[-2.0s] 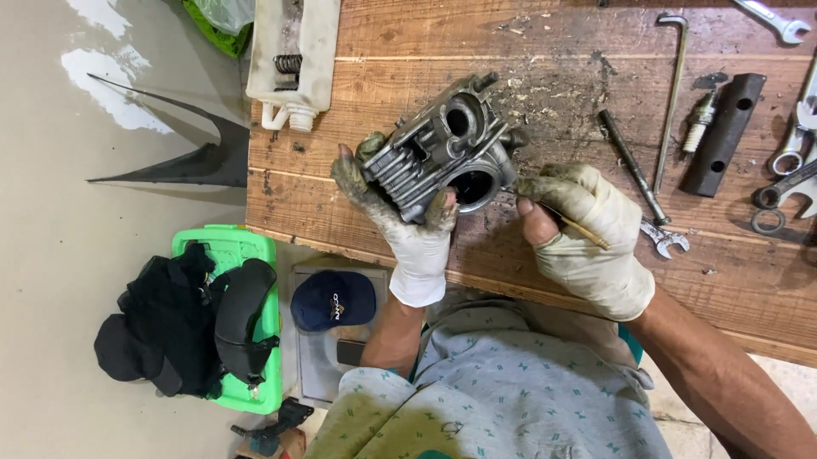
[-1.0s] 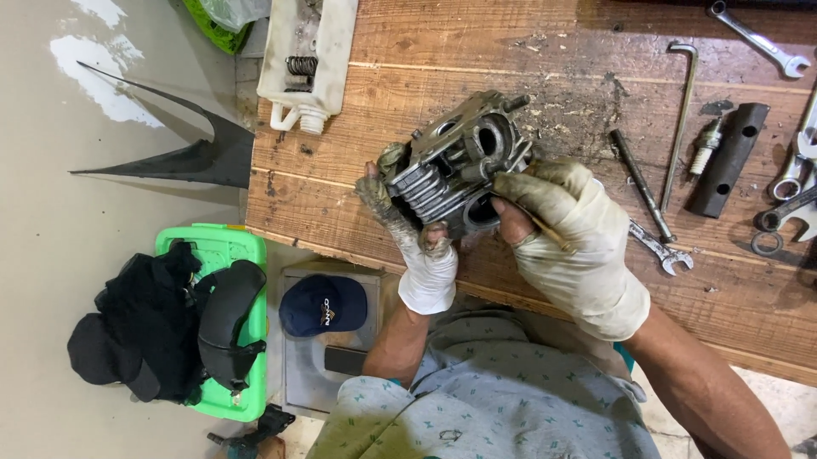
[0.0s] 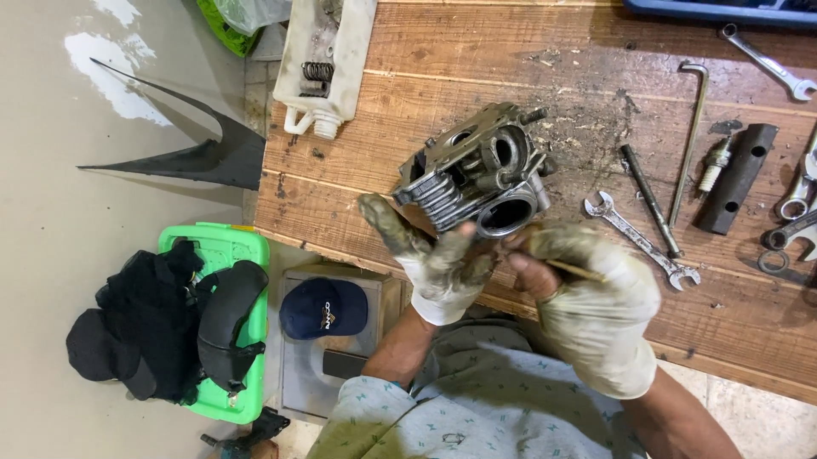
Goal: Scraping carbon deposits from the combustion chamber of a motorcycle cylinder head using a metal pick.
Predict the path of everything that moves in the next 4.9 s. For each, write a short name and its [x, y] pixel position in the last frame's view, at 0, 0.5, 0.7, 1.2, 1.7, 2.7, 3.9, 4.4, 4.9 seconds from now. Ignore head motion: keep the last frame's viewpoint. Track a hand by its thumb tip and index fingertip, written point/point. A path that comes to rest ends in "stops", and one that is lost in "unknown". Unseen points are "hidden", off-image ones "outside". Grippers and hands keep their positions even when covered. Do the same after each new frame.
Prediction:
thin metal pick: [549, 263] [536, 266] [532, 259] [531, 243] [511, 228] hidden hidden hidden hidden
left hand: [502, 250]/[472, 238] [474, 256]/[478, 234] [473, 252]/[476, 234] [406, 228]/[375, 196] [466, 249]/[382, 174] [469, 246]/[393, 172] [510, 245]/[408, 181] [523, 237]/[400, 201] [503, 227]/[395, 201]
right hand: [514, 251]/[531, 252] [505, 266]/[523, 252] [526, 260]/[536, 251] [531, 254]/[542, 247] [520, 234]/[523, 234] [507, 241]/[506, 243] [505, 269]/[494, 257] [497, 285]/[494, 263] [516, 279]/[505, 254]

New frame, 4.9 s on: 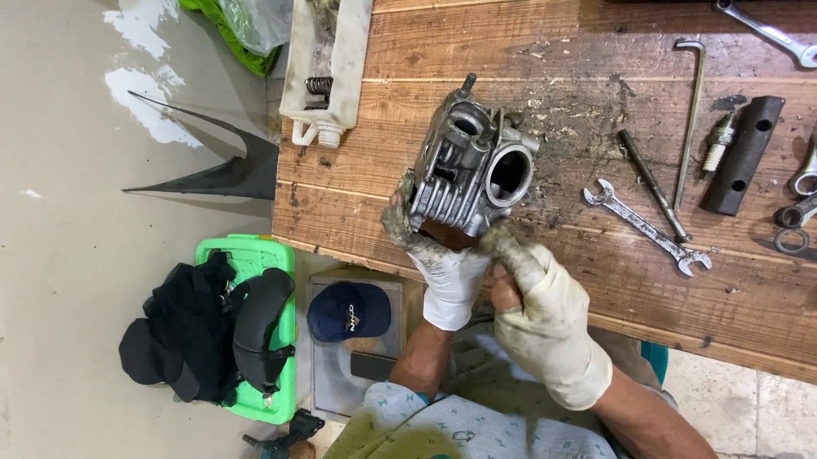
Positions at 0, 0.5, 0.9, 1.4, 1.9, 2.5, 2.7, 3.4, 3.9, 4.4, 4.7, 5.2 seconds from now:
thin metal pick: hidden hidden [504, 259] [530, 224] [523, 213] [504, 201] [503, 202] [504, 194] [504, 189] [501, 189] [499, 189] hidden
left hand: [501, 222]/[392, 202] [507, 227]/[391, 198] [497, 219]/[393, 204] [506, 226]/[399, 206] [506, 223]/[400, 205] [491, 205]/[405, 186] [494, 209]/[404, 188] [489, 212]/[412, 179] [503, 209]/[412, 180] [508, 213]/[399, 192] [506, 211]/[396, 190] [504, 221]/[406, 191]
right hand: [505, 271]/[495, 247] [511, 269]/[502, 232] [498, 256]/[494, 240] [508, 217]/[518, 205] [514, 209]/[517, 190] [520, 211]/[521, 208] [521, 205]/[517, 203] [517, 207]/[511, 200] [516, 207]/[513, 198] [520, 207]/[514, 200] [518, 220]/[511, 201] [513, 210]/[512, 202]

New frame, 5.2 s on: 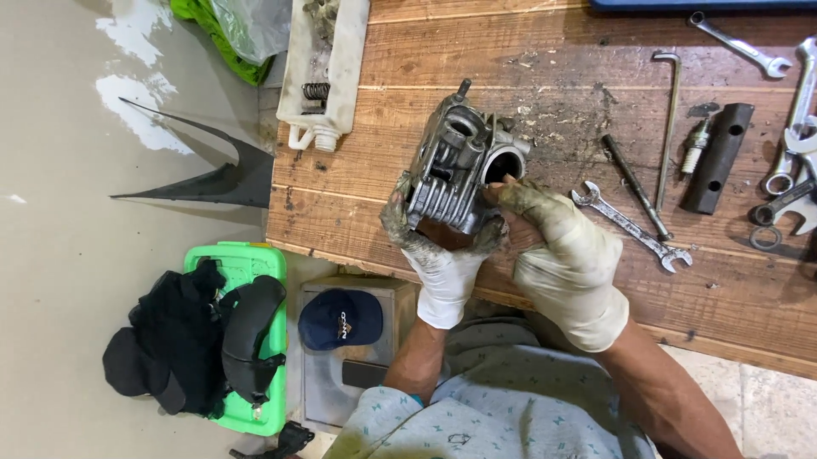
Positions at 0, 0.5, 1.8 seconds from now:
right hand: [507, 207]/[506, 199] [510, 204]/[505, 200] [499, 202]/[486, 203]

